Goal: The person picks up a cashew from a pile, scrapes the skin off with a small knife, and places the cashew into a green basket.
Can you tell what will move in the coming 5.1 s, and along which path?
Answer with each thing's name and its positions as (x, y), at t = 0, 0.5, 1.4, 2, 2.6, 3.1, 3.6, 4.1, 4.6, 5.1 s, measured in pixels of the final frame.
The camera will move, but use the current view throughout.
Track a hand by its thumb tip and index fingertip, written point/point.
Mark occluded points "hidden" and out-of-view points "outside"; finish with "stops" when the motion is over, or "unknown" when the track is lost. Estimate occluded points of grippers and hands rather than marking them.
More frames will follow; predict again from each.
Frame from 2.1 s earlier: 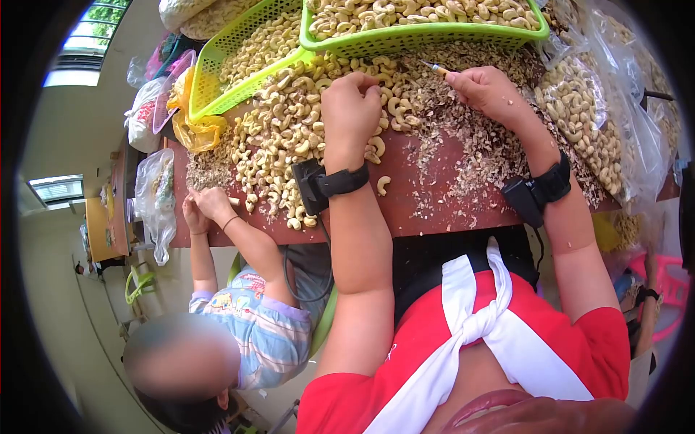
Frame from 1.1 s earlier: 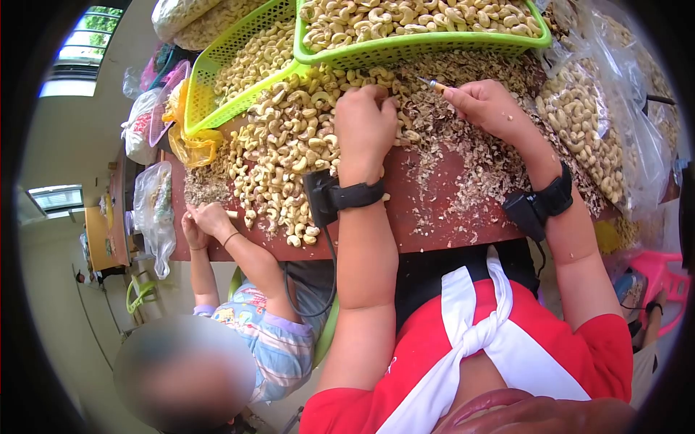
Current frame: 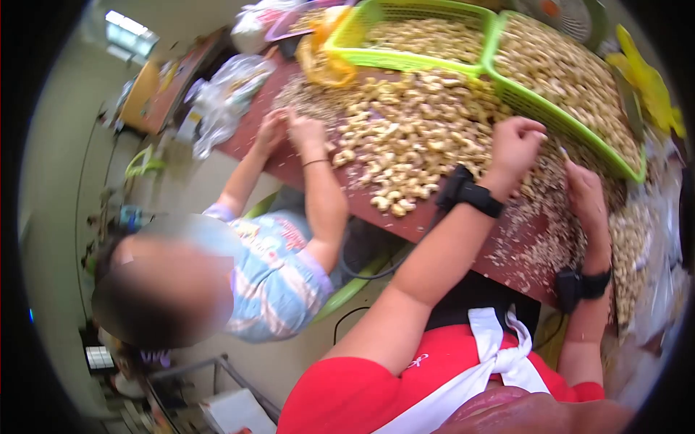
cashew nut: (543, 137) (557, 139) (558, 139) (555, 136) (555, 133) (552, 139) (551, 136) (558, 138) (557, 141) (561, 144)
left hand: (538, 134)/(541, 129) (552, 146)/(554, 131) (557, 147)/(557, 128) (555, 145)/(553, 131) (553, 143)/(552, 132) (549, 141)/(550, 138) (551, 141)/(548, 129) (554, 145)/(552, 134) (551, 142)/(553, 137) (554, 143)/(557, 140)

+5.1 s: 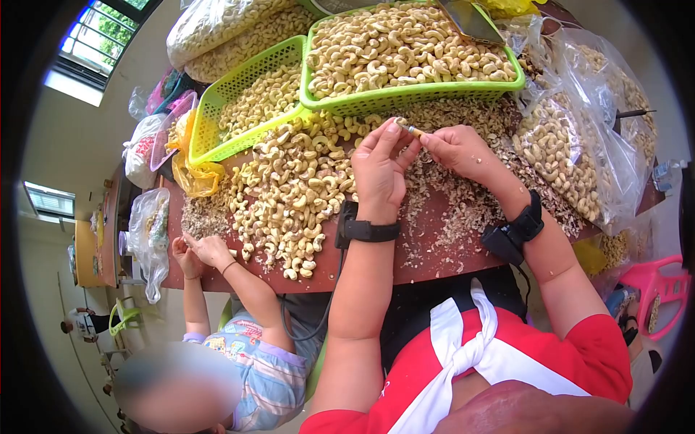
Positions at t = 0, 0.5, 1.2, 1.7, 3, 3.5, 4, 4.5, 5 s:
cashew nut: (401, 123) (399, 127) (396, 128) (395, 128) (396, 130) (398, 124) (401, 126) (403, 136) (406, 136)
left hand: (392, 128)/(396, 122) (394, 129)/(395, 126) (392, 131)/(392, 125) (391, 133)/(389, 127) (396, 133)/(389, 127) (397, 135)/(391, 124) (406, 135)/(391, 121) (403, 140)/(387, 127) (406, 142)/(388, 128)
right hand: (422, 138)/(438, 162) (427, 134)/(438, 156) (424, 139)/(440, 162) (429, 135)/(442, 159) (424, 142)/(443, 161) (427, 137)/(444, 160) (426, 141)/(441, 161) (426, 144)/(448, 163) (433, 137)/(451, 157)

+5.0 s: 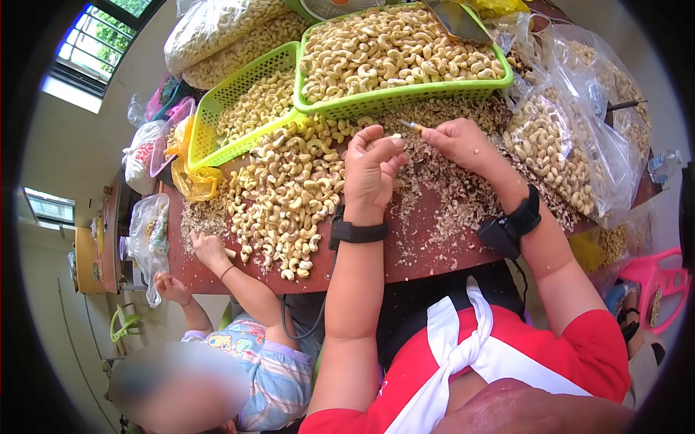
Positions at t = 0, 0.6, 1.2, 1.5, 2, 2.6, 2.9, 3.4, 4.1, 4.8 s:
cashew nut: (396, 137) (382, 126) (370, 128) (369, 128) (362, 129) (354, 127) (354, 129) (352, 127) (348, 124) (265, 173)
left hand: (396, 142)/(379, 129) (375, 132)/(374, 119) (372, 136)/(369, 115) (369, 134)/(367, 115) (363, 136)/(361, 115) (357, 131)/(355, 121) (356, 133)/(354, 125) (358, 137)/(353, 130) (355, 130)/(338, 114) (293, 152)/(246, 157)

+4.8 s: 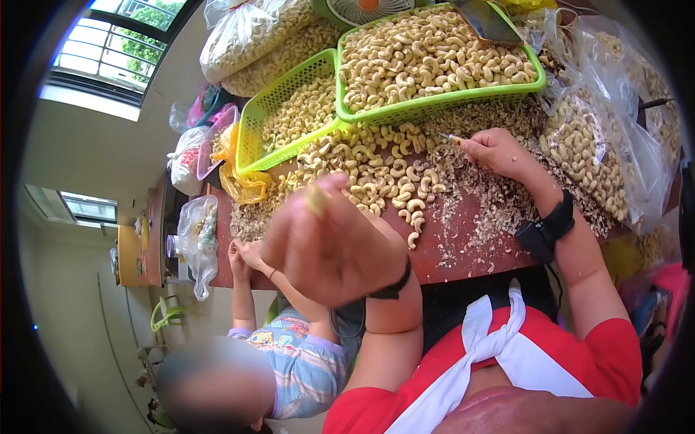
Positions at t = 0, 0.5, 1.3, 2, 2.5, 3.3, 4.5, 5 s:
cashew nut: (316, 200) (382, 166) (424, 146) (438, 132) (436, 127) (435, 126) (435, 133) (432, 127)
left hand: (339, 180)/(299, 188) (386, 139)/(380, 136) (418, 137)/(414, 134) (433, 142)/(430, 129) (432, 138)/(429, 127) stops

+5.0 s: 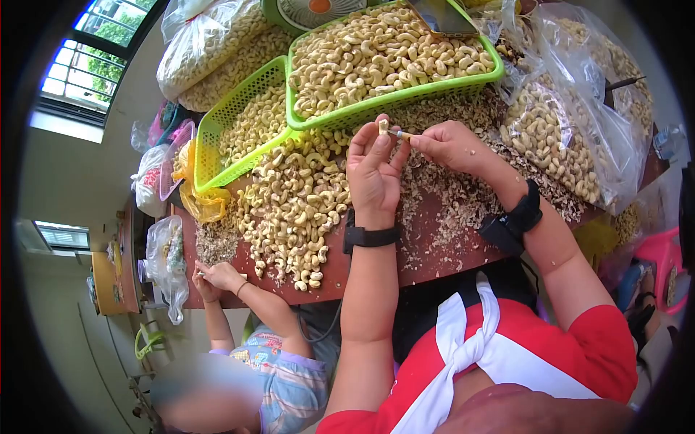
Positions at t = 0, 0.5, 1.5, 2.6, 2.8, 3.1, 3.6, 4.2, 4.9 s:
left hand: (383, 138)/(374, 126) (383, 135)/(377, 128) (385, 139)/(381, 129) (379, 137)/(379, 130) (387, 138)/(387, 127) (390, 139)/(392, 130) (384, 138)/(380, 128) (388, 140)/(384, 131) (389, 142)/(384, 133)

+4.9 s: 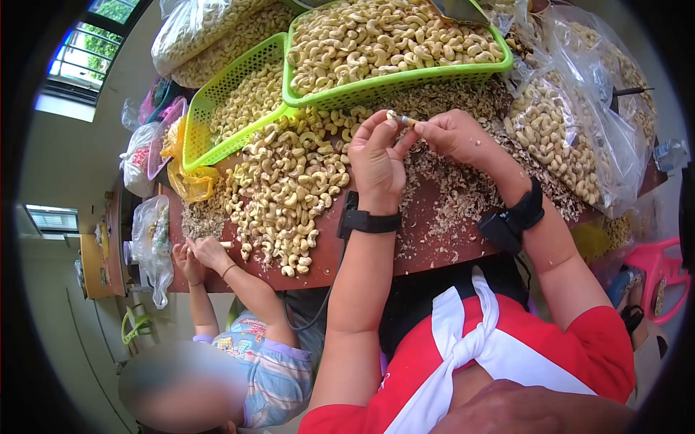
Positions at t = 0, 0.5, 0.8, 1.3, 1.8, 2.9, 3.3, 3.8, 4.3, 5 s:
cashew nut: (391, 115) (379, 120) (386, 121) (386, 124) (388, 123) (385, 120) (390, 121) (387, 119) (389, 121) (373, 123)
left hand: (390, 123)/(386, 114) (376, 128)/(379, 118) (383, 130)/(379, 123) (384, 131)/(381, 125) (383, 130)/(377, 125) (382, 129)/(378, 125) (385, 129)/(381, 123) (380, 125)/(378, 118) (385, 130)/(381, 120) (369, 128)/(365, 123)

